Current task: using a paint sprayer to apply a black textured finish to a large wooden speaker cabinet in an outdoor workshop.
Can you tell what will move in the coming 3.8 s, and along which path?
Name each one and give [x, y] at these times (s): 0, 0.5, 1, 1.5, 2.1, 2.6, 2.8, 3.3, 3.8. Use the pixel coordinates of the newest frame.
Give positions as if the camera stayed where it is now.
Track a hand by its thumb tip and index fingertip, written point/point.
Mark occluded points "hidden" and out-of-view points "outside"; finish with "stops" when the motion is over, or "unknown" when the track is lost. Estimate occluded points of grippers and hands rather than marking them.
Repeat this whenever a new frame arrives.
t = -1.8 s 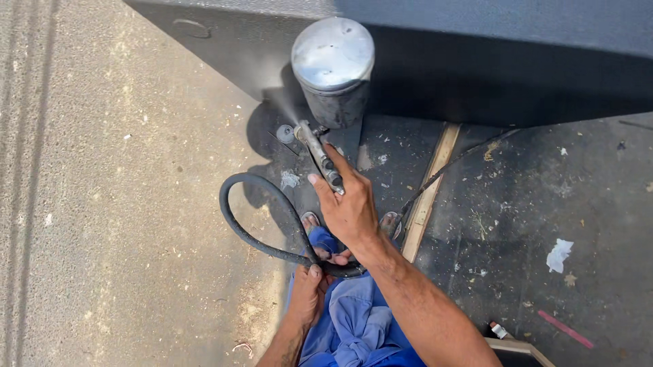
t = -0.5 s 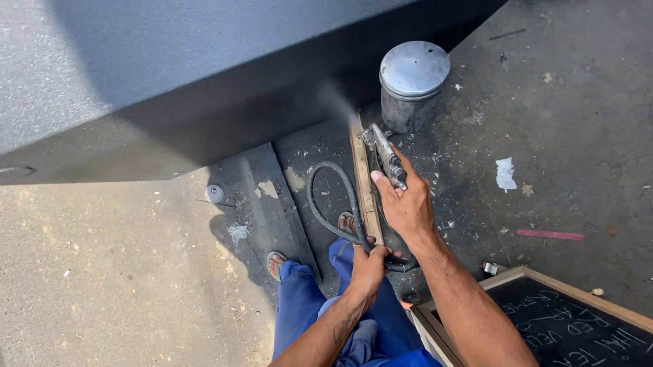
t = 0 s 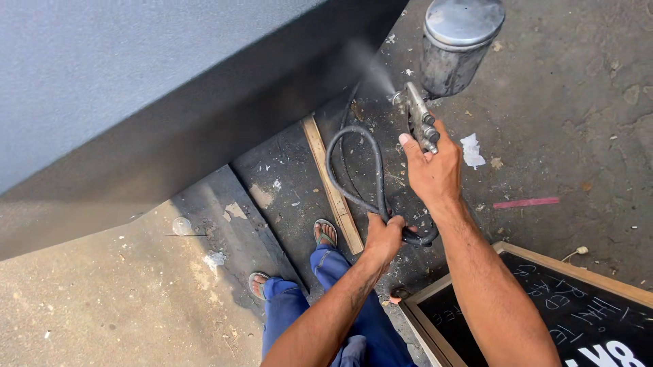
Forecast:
metal paint spray gun with cup: [441, 82] [511, 48] [338, 139] [124, 242] outside [81, 256] [167, 209] [358, 110] [514, 28]
black rubber air hose: [379, 204] [409, 180] [323, 244] [214, 316] outside [191, 329] [234, 300] [332, 230] [403, 177]
left hand: [405, 220]/[394, 214] [430, 204]/[418, 198] [349, 268]/[337, 247] [249, 323]/[241, 315] [156, 364]/[150, 359] [226, 331]/[221, 326] [270, 310]/[266, 304] [361, 253]/[355, 244] [432, 200]/[421, 193]
right hand: [406, 137]/[417, 124] [458, 115]/[472, 108] [318, 202]/[331, 168] [142, 304]/[139, 265] outside [104, 316]/[102, 275] [175, 274]/[176, 235] [336, 176]/[349, 142] [459, 98]/[477, 75]

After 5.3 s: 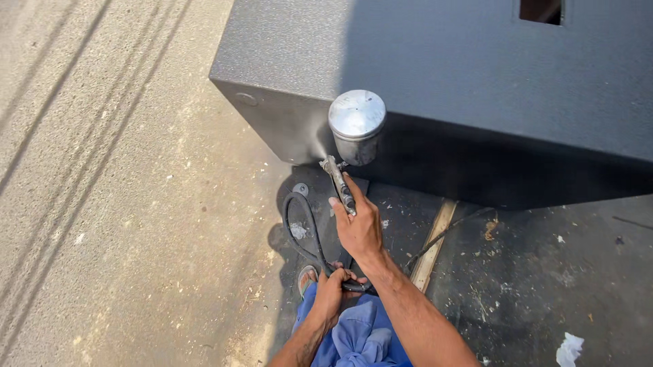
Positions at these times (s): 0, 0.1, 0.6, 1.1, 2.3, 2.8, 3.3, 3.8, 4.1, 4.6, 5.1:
metal paint spray gun with cup: [350, 155] [322, 147] [280, 128] [454, 169] outside outside [369, 136] [239, 93] [358, 108] outside outside
black rubber air hose: [319, 257] [301, 252] [273, 242] [386, 262] [612, 309] [483, 292] [333, 255] [255, 226] [332, 243] [495, 280] [618, 303]
left hand: [348, 275]/[342, 267] [330, 267]/[327, 263] [308, 255]/[306, 252] [415, 295]/[411, 287] [637, 352]/[622, 343] [505, 329]/[498, 315] [363, 274]/[359, 266] [290, 239]/[296, 235] [363, 261]/[364, 257] [519, 320]/[513, 308] [652, 346]/[630, 334]
right hand: [333, 200]/[344, 175] [309, 192]/[319, 167] [272, 178]/[279, 150] [427, 213]/[441, 189] outside [581, 254]/[608, 240] [348, 189]/[359, 161] [239, 153]/[241, 119] [341, 168]/[351, 136] [595, 229]/[611, 211] outside

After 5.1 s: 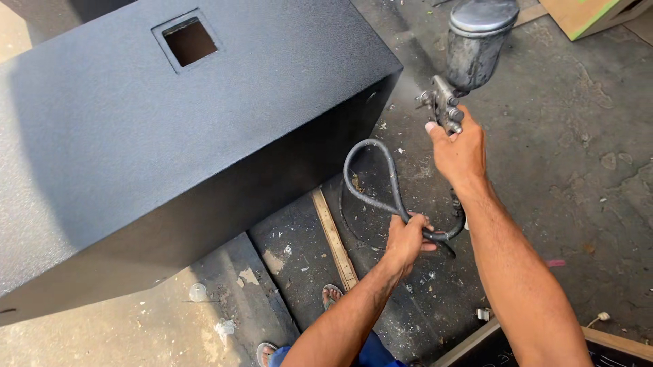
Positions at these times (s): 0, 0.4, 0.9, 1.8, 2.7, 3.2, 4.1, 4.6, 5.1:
metal paint spray gun with cup: [463, 75] [453, 54] [215, 160] outside [274, 95] [430, 18] outside [228, 89] outside
black rubber air hose: [398, 206] [398, 202] [269, 299] outside [237, 249] [378, 261] [357, 252] [247, 365] outside
left hand: [428, 220]/[420, 219] [426, 213]/[419, 212] [301, 298]/[291, 298] outside outside/[224, 334] [346, 283]/[333, 274] [436, 226]/[439, 221] [334, 316]/[345, 303] [86, 355]/[99, 349]
right hand: [433, 126]/[443, 116] [428, 112]/[438, 102] [224, 226]/[228, 204] outside [285, 159]/[287, 146] [408, 75]/[411, 63] [429, 50]/[443, 41] [237, 157]/[244, 139] outside

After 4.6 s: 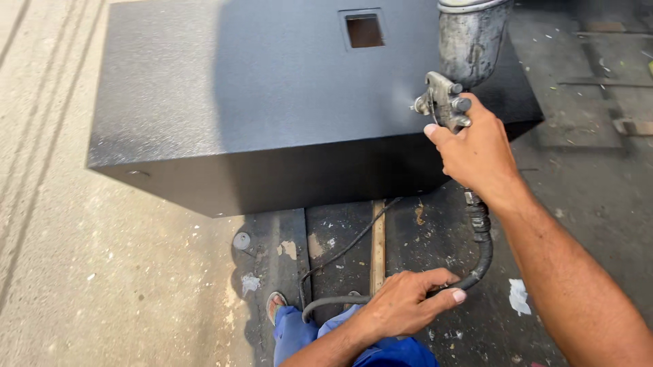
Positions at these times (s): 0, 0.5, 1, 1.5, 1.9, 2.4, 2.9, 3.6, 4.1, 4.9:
metal paint spray gun with cup: [461, 75] [165, 78] [25, 83] [180, 63] [390, 43] [599, 28] outside [425, 13] [170, 19] [96, 16]
black rubber air hose: [352, 300] [257, 255] [158, 252] [267, 244] [320, 230] [384, 213] [423, 209] [316, 231] [258, 229] [206, 224]
left hand: [460, 293]/[457, 291] [254, 226]/[259, 227] [133, 215]/[151, 198] [260, 202]/[272, 199] [427, 194]/[432, 193] [573, 179]/[577, 183] [622, 151]/[621, 164] [443, 150]/[447, 160] [229, 147]/[244, 143] [153, 130]/[177, 140]
right hand: [432, 130]/[442, 119] [158, 136]/[169, 109] [19, 132]/[27, 114] [173, 115]/[173, 95] [368, 94]/[374, 87] [553, 73]/[559, 70] [611, 59]/[636, 43] [396, 61]/[402, 53] [159, 68]/[167, 59] [94, 57]/[98, 50]

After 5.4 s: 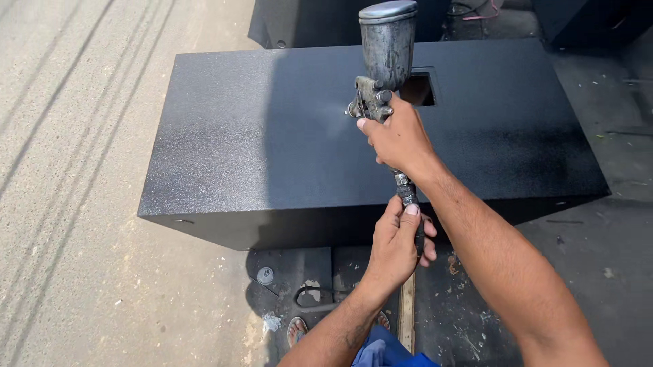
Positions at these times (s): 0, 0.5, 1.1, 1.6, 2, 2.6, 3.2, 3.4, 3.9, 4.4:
metal paint spray gun with cup: [384, 80] [606, 79] outside outside [480, 66] [206, 63] [152, 64] [212, 58] [456, 37] outside
black rubber air hose: [316, 305] [422, 282] [463, 250] [440, 243] [369, 268] [283, 283] [244, 265] [281, 270] [366, 248] [433, 231]
left hand: [412, 207]/[424, 206] [583, 215]/[593, 223] outside [631, 200]/[640, 209] [492, 197]/[503, 197] [247, 182]/[267, 178] [200, 175]/[220, 169] [267, 166]/[284, 164] [481, 164]/[488, 164] [635, 172]/[636, 172]
right hand: [366, 124]/[368, 117] [563, 122]/[565, 115] outside [612, 113]/[619, 107] [454, 111]/[457, 106] [194, 107]/[202, 92] [142, 101]/[149, 94] [203, 100]/[209, 91] [435, 80]/[436, 82] [608, 83]/[612, 79]

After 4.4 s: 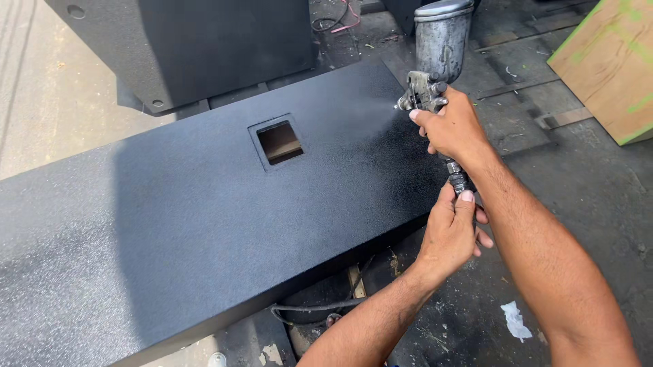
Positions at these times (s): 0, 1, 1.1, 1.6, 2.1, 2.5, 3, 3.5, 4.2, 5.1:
metal paint spray gun with cup: [435, 73] [354, 87] [306, 100] [15, 178] outside outside [258, 93] [415, 53] [411, 47] outside
black rubber air hose: [321, 307] [288, 316] [268, 333] outside outside outside [246, 335] [309, 286] [298, 285] outside
left hand: [466, 194]/[471, 186] [399, 201]/[407, 193] [358, 214]/[369, 203] [122, 285]/[143, 265] outside/[12, 312] [112, 272]/[135, 256] [322, 202]/[335, 194] [438, 162]/[448, 158] [431, 152]/[440, 149] [82, 267]/[102, 252]
right hand: [416, 118]/[420, 111] [345, 130]/[352, 124] [299, 145]/[305, 137] [25, 231]/[34, 212] outside [4, 223]/[5, 214] [259, 137]/[260, 129] [399, 93]/[403, 82] [398, 83]/[401, 73] outside

